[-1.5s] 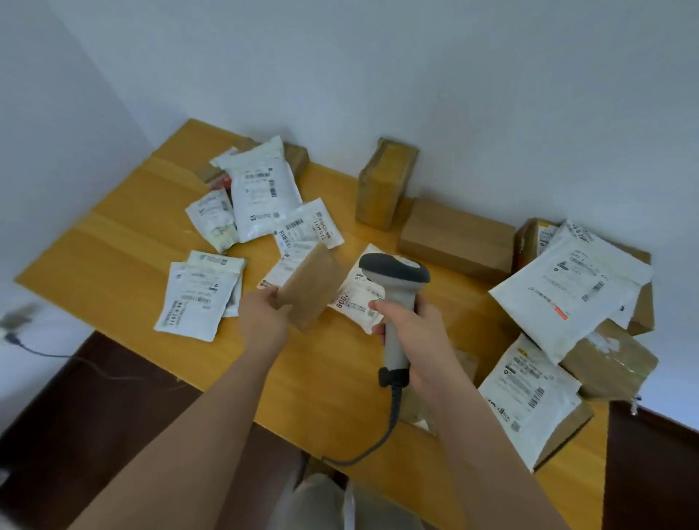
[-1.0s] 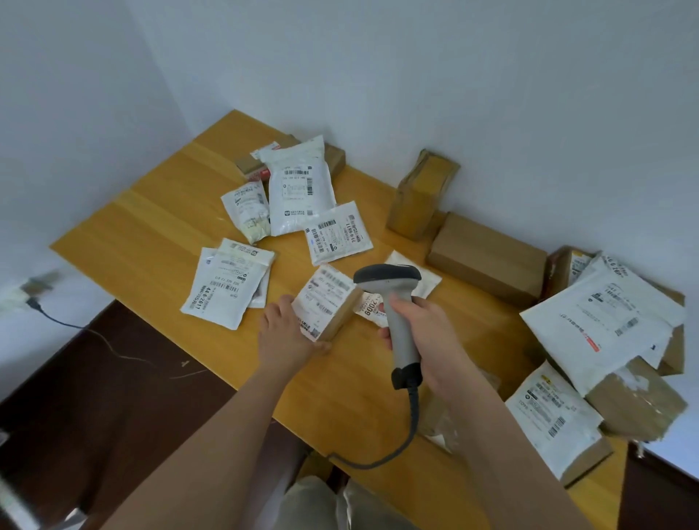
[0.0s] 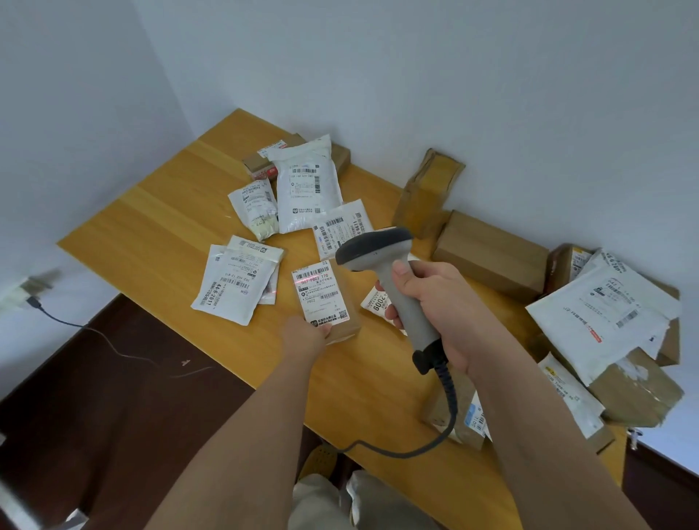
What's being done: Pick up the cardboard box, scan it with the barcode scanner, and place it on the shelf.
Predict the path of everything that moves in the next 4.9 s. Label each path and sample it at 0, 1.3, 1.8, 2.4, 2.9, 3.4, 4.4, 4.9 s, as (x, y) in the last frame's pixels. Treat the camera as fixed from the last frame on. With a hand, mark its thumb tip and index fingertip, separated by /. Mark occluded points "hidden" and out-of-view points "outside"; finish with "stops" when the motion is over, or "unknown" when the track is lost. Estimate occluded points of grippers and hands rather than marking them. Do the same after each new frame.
gray barcode scanner: (400, 286) (298, 298) outside hidden hidden hidden hidden hidden
cardboard box with large white label: (324, 299) (204, 308) hidden hidden hidden hidden hidden hidden
left hand: (328, 324)/(315, 324) (213, 362)/(211, 323) outside unknown
right hand: (387, 260)/(376, 274) (261, 322)/(264, 291) outside unknown

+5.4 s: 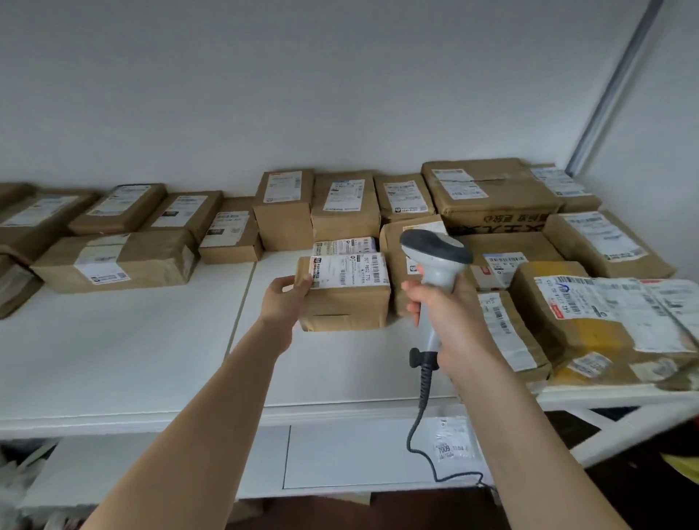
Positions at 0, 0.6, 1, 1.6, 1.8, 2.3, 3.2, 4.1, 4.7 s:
gray barcode scanner: (435, 284) outside hidden hidden hidden hidden hidden hidden hidden
left hand: (310, 274)/(301, 279) (512, 311)/(530, 278) outside unknown
right hand: (405, 284)/(414, 273) (682, 451)/(698, 438) outside unknown

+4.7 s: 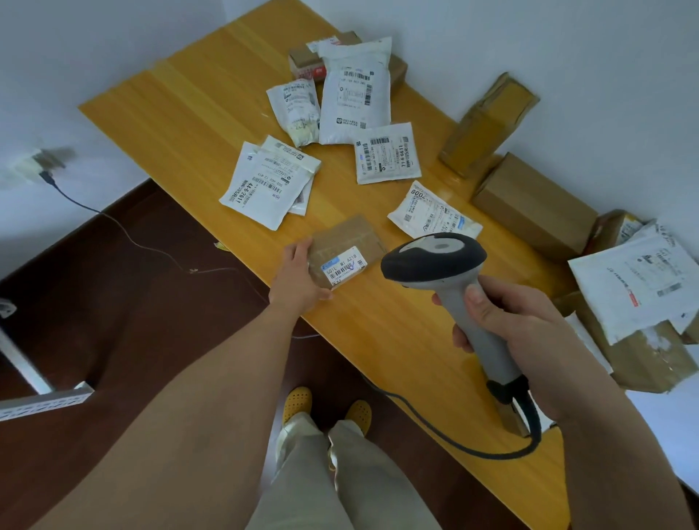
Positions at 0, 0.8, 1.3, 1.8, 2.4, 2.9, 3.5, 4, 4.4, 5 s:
gray barcode scanner: (459, 301) (139, 329) outside hidden hidden hidden hidden hidden hidden hidden
small cardboard box with blue-and-white label: (345, 252) (8, 331) outside hidden hidden hidden hidden hidden hidden hidden
left hand: (335, 296)/(309, 238) (36, 389)/outside outside unknown
right hand: (465, 288)/(434, 297) (77, 365)/(88, 315) unknown

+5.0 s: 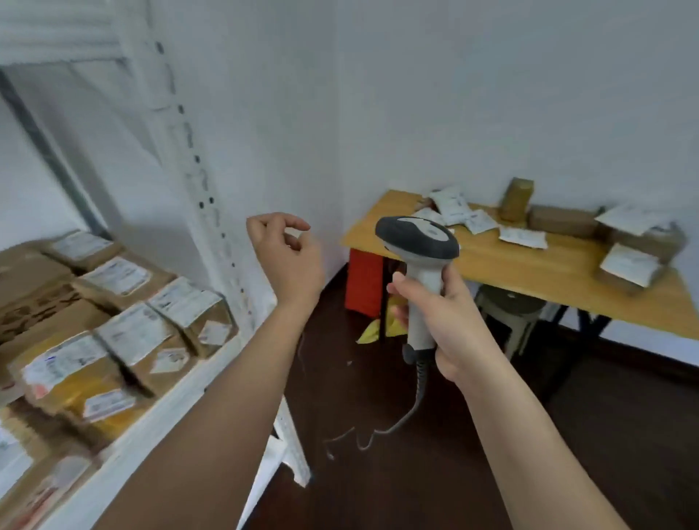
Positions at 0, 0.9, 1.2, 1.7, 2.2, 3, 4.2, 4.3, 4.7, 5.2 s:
gray barcode scanner: (421, 275) (593, 196) (599, 184) (587, 170) (568, 186) (542, 185) (549, 178) (549, 178) (557, 173) (564, 168)
cardboard box with yellow tape: (517, 200) (517, 200) (517, 200) (517, 200) (520, 195) (494, 224) (495, 237) stops
left hand: (298, 240)/(307, 229) (505, 198)/(514, 193) (520, 190)/(528, 186) (532, 184)/(528, 175) (537, 190)/(523, 185) (499, 213)/(480, 204) (494, 226)/(492, 228) (498, 224)/(494, 228) stops
right hand: (392, 273)/(407, 251) (578, 191)/(590, 189) (588, 180)/(596, 180) (579, 167)/(582, 169) (562, 184)/(564, 185) (535, 183)/(536, 183) (543, 174)/(540, 176) (543, 174)/(540, 177) (552, 168)/(547, 173) (558, 162)/(553, 168)

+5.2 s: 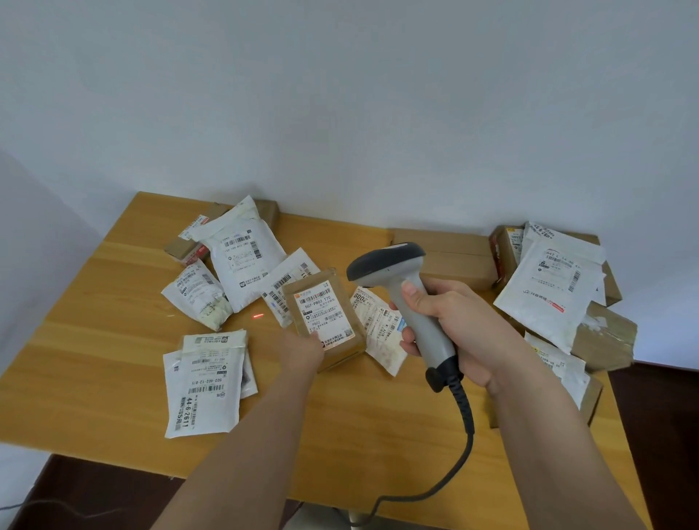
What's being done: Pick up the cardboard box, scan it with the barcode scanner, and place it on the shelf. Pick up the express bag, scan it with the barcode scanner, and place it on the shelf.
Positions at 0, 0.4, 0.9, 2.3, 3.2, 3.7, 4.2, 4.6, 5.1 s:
gray barcode scanner: (410, 302) (395, 297) (390, 290) hidden hidden hidden hidden hidden hidden
left hand: (314, 333)/(301, 332) (317, 332)/(310, 333) (331, 344)/(319, 340) unknown
right hand: (392, 285)/(382, 291) (378, 283)/(368, 290) (359, 289)/(362, 282) unknown

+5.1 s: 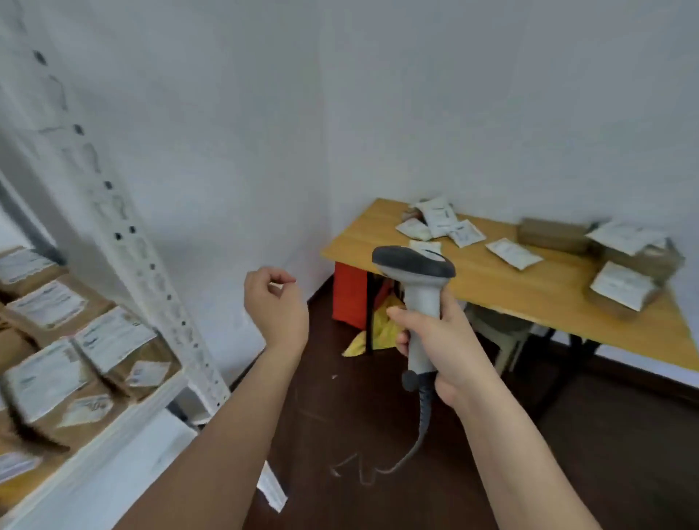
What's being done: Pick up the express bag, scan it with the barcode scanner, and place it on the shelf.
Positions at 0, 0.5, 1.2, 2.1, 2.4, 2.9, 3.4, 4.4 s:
gray barcode scanner: (419, 304) (552, 261) (681, 254) (616, 261) (562, 254) (541, 250) (543, 240) (548, 227)
white express bag with yellow logo: (623, 284) (623, 284) (623, 284) (547, 261) (506, 272) (501, 275) stops
left hand: (284, 293)/(292, 281) (441, 250)/(449, 242) (564, 255)/(570, 253) (534, 281)/(534, 280) (501, 291)/(494, 295) (509, 302)/(506, 288) (507, 297)/(506, 288) (504, 290)/(483, 285)
right hand: (388, 308)/(401, 285) (526, 260)/(541, 250) (658, 251)/(673, 248) (601, 261)/(606, 260) (553, 251)/(553, 252) (537, 245)/(531, 249) (539, 234)/(532, 240) (547, 221)/(537, 229)

